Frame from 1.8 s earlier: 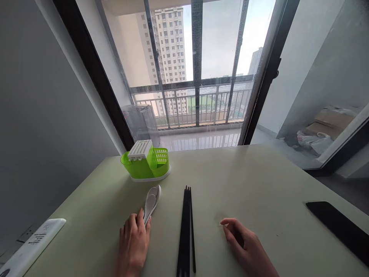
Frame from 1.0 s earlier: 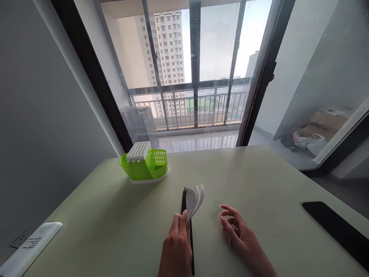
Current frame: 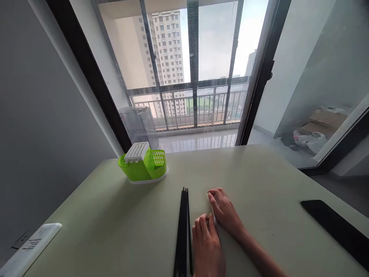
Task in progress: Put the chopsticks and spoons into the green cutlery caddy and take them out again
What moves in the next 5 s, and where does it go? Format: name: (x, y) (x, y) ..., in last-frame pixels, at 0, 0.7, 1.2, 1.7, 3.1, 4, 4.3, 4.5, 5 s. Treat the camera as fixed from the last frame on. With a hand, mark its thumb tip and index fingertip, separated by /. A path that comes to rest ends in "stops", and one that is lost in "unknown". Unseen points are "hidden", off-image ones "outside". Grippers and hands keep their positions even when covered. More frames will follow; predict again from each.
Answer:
green cutlery caddy: (143, 165) (146, 164) (159, 162) (196, 163) (197, 166) stops
white plastic spoon: (209, 221) (206, 231) stops
left hand: (207, 235)/(211, 214) (148, 159)/(143, 151) (159, 155)/(157, 148) (209, 159)/(202, 150) (163, 200)/(157, 206) (166, 200)/(160, 207) (170, 201)/(165, 208) (175, 205)/(168, 213) (179, 212)/(169, 215)
right hand: (211, 194)/(207, 196) (212, 193)/(208, 193) (218, 189)/(215, 189) (218, 189)/(215, 190) (220, 181)/(224, 191) stops

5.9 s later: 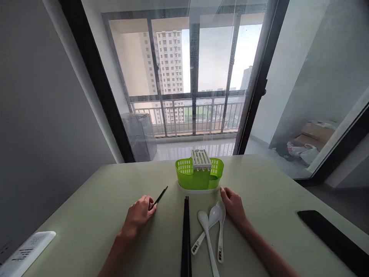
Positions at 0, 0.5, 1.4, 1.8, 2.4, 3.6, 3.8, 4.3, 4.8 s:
pair of black chopsticks: (151, 206) (144, 211) (178, 210) (184, 194) (182, 196) (174, 149) (184, 153) (189, 155) (188, 156)
left hand: (155, 205)/(153, 207) (156, 200)/(156, 205) (171, 186)/(172, 191) (180, 189)/(187, 184) (176, 191)/(181, 190) (174, 143)/(171, 143) (186, 146)/(183, 146) (192, 150)/(189, 151) (172, 149)/(172, 150)
right hand: (221, 189)/(226, 199) (222, 188)/(227, 200) (196, 220)/(189, 217) (202, 207)/(196, 218) (201, 209)/(192, 212) (226, 186)/(222, 189) stops

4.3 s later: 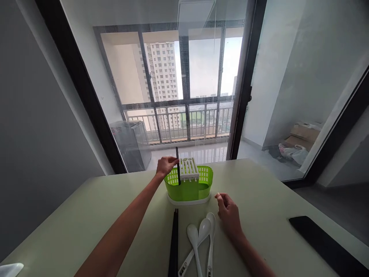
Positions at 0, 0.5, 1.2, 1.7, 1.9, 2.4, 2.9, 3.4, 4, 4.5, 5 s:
pair of black chopsticks: (172, 243) (172, 243) (171, 251) (161, 230) (140, 239) (171, 203) (172, 199) (173, 200) (141, 169) (171, 164) (178, 166)
left hand: (181, 160)/(179, 160) (161, 161)/(162, 161) (171, 233)/(170, 234) (160, 234)/(164, 239) (156, 223)/(158, 232) (164, 190)/(165, 188) (169, 193)/(169, 190) (170, 195)/(170, 192) (140, 163)/(138, 162) (175, 160)/(172, 159) (180, 163)/(177, 163)
right hand: (218, 195)/(215, 200) (217, 196)/(214, 202) (216, 198)/(213, 203) (215, 198)/(213, 204) (216, 197)/(213, 204) (203, 210)/(195, 219) (199, 212)/(192, 213) (198, 215)/(189, 215) (203, 210)/(196, 204) (201, 213)/(195, 210) (201, 213)/(196, 211)

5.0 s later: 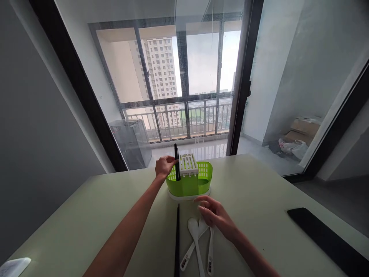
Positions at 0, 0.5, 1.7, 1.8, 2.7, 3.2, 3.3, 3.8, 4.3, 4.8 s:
pair of black chopsticks: (178, 240) (178, 240) (151, 243) (149, 233) (168, 200) (168, 201) (168, 200) (128, 170) (166, 160) (172, 162)
left hand: (179, 160)/(176, 160) (169, 158)/(169, 159) (158, 235)/(160, 246) (156, 227)/(159, 238) (169, 199)/(170, 195) (169, 199)/(170, 195) (169, 199)/(168, 194) (131, 168)/(129, 169) (172, 156)/(169, 156) (177, 162)/(172, 161)
right hand: (200, 207)/(196, 205) (201, 207)/(196, 206) (201, 206)/(197, 207) (202, 206)/(197, 207) (197, 208)/(190, 209) (198, 209)/(190, 209) (198, 209)/(190, 209) (200, 207)/(195, 195) (199, 208)/(194, 199) (199, 208)/(194, 201)

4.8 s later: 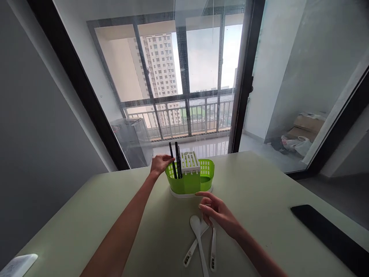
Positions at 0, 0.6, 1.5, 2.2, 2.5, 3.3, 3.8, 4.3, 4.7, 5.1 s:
white plastic spoon: (200, 244) (200, 244) (197, 248) (154, 165) (150, 166) (177, 175) stops
white plastic spoon: (197, 240) (197, 240) (197, 240) (197, 240) (197, 240) (197, 240) (197, 240) (197, 240) (206, 225) (195, 211)
left hand: (178, 159)/(173, 159) (154, 160)/(158, 165) (192, 231)/(194, 236) (142, 175)/(147, 168) (143, 169)/(143, 165) (176, 177)/(179, 168) (176, 186)/(177, 169) (194, 219)/(192, 215) (207, 230)/(205, 222) (192, 224)/(197, 213)
right hand: (201, 205)/(196, 198) (204, 198)/(200, 199) (210, 193)/(208, 196) stops

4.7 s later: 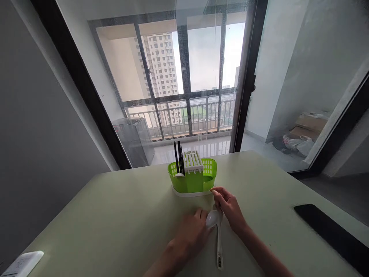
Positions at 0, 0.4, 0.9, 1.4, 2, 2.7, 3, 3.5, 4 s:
white plastic spoon: (209, 223) (198, 209) (202, 214) (192, 197) (204, 214) (160, 162) (165, 166) (172, 174) (173, 173)
left hand: (210, 228)/(208, 221) (195, 223)/(200, 212) (208, 210)/(206, 208) (192, 195)/(186, 196) (182, 217)/(194, 211) (147, 166)/(149, 160) (153, 168)/(156, 162) (167, 175)/(170, 171) (169, 174)/(172, 168)
right hand: (213, 190)/(212, 195) (213, 191)/(211, 195) (212, 192)/(208, 198) (206, 207)/(203, 215) (213, 204)/(221, 214) (212, 205)/(207, 208) (212, 206)/(207, 209) (211, 207)/(206, 210) (210, 208)/(205, 211)

